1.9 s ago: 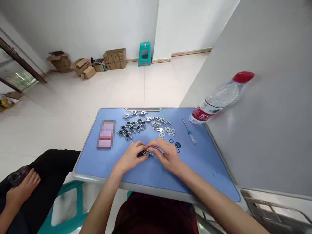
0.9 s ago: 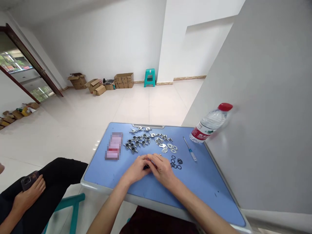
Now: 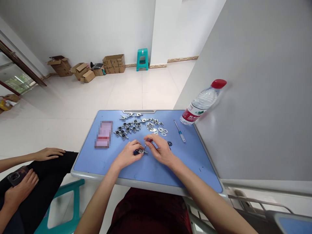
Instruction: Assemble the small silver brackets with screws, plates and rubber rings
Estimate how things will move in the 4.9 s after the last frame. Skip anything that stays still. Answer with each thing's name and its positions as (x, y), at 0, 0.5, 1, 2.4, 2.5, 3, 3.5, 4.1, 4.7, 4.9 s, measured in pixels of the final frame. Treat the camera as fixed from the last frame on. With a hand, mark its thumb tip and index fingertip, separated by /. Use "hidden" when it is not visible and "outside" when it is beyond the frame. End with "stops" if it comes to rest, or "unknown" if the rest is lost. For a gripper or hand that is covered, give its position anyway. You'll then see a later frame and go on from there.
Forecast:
silver bracket with black centre: (140, 151) (139, 149) (140, 149) (143, 156) (142, 157) (134, 156) (135, 156) (125, 124) (130, 114) (125, 116)
left hand: (141, 153)/(145, 152) (142, 153)/(146, 151) (143, 153)/(146, 151) (139, 155)/(143, 152) (139, 155)/(143, 152) (140, 152)/(142, 153) (140, 152)/(142, 153) (128, 125)/(129, 123) (130, 117)/(131, 116) (121, 118)/(125, 117)
right hand: (148, 141)/(144, 141) (146, 142)/(143, 143) (144, 142)/(140, 140) (145, 143)/(140, 142) (145, 144)/(138, 144) (138, 151)/(130, 153) (137, 147)/(133, 150) (156, 132)/(153, 130) (154, 133)/(151, 131) (156, 132)/(154, 130)

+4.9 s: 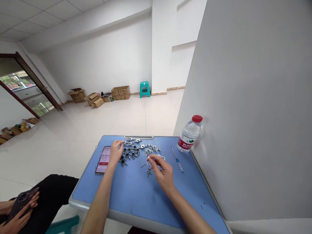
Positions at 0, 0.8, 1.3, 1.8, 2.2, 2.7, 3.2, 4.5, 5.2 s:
silver bracket with black centre: hidden (126, 175) (130, 177) (133, 178) (136, 178) stops
flat silver plate: hidden hidden hidden hidden hidden hidden (157, 157) (154, 159) (139, 179)
left hand: (123, 144)/(126, 143) (131, 177)/(130, 172) (133, 180)/(136, 174) (136, 181)/(137, 179) (137, 181)/(140, 173) (137, 181)/(140, 178) (137, 181)/(141, 178) (136, 181)/(140, 177) (138, 180)/(140, 180)
right hand: (151, 160)/(149, 158) (153, 158)/(152, 157) (152, 158)/(152, 156) (162, 151)/(159, 151) (158, 153)/(159, 155) (159, 155)/(158, 157) (158, 160)/(156, 159) (155, 158)/(154, 161) (141, 181)/(143, 184)

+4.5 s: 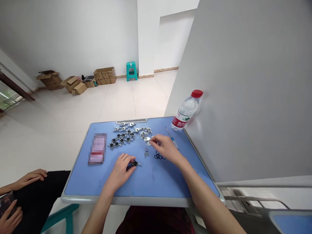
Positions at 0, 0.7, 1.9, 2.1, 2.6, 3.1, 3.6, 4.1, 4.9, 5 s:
flat silver plate: (150, 142) (136, 163) (135, 162) (135, 163) (135, 162) hidden hidden hidden hidden hidden
black rubber ring: hidden hidden (162, 154) (163, 154) (157, 153) (138, 165) (137, 164) stops
right hand: (151, 141)/(150, 144) (138, 165)/(141, 166) (167, 158)/(164, 157) (168, 156)/(164, 156) (158, 154)/(158, 158) (141, 169)/(140, 173) (141, 166)/(140, 170) (137, 160)/(136, 163) (138, 162)/(138, 168) (139, 161)/(137, 166)

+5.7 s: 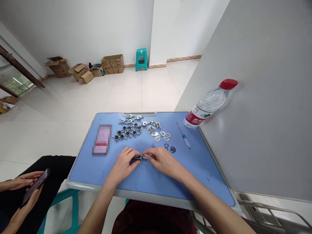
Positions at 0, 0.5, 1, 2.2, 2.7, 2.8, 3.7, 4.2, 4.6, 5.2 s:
flat silver plate: hidden hidden hidden hidden hidden hidden (162, 133) (157, 136) stops
left hand: (139, 160)/(141, 159) (139, 160)/(141, 159) (139, 160)/(142, 159) (140, 160)/(142, 159) (140, 160)/(143, 158) (136, 159)/(142, 157) (129, 155)/(136, 153) stops
right hand: (147, 155)/(140, 157) (148, 153)/(143, 156) (144, 155)/(144, 157) (147, 155)/(145, 157) (152, 148)/(151, 151) (158, 141)/(158, 145) (167, 136)/(164, 136) (159, 138)/(156, 134) (161, 139)/(157, 138) (161, 139)/(161, 142)

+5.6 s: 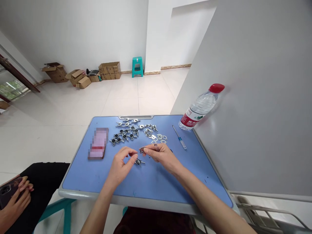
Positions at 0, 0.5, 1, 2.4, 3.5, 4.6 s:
flat silver plate: (142, 150) (143, 162) (144, 167) (140, 161) stops
left hand: (135, 154)/(138, 156) (137, 166)/(140, 171) (130, 163)/(135, 158) (138, 165)/(140, 157) (139, 161)/(141, 160) (138, 161)/(142, 160)
right hand: (143, 149)/(142, 155) (146, 163)/(145, 168) (149, 165)/(146, 171) (144, 158)/(143, 160) (148, 164)/(148, 166) (149, 164)/(148, 167)

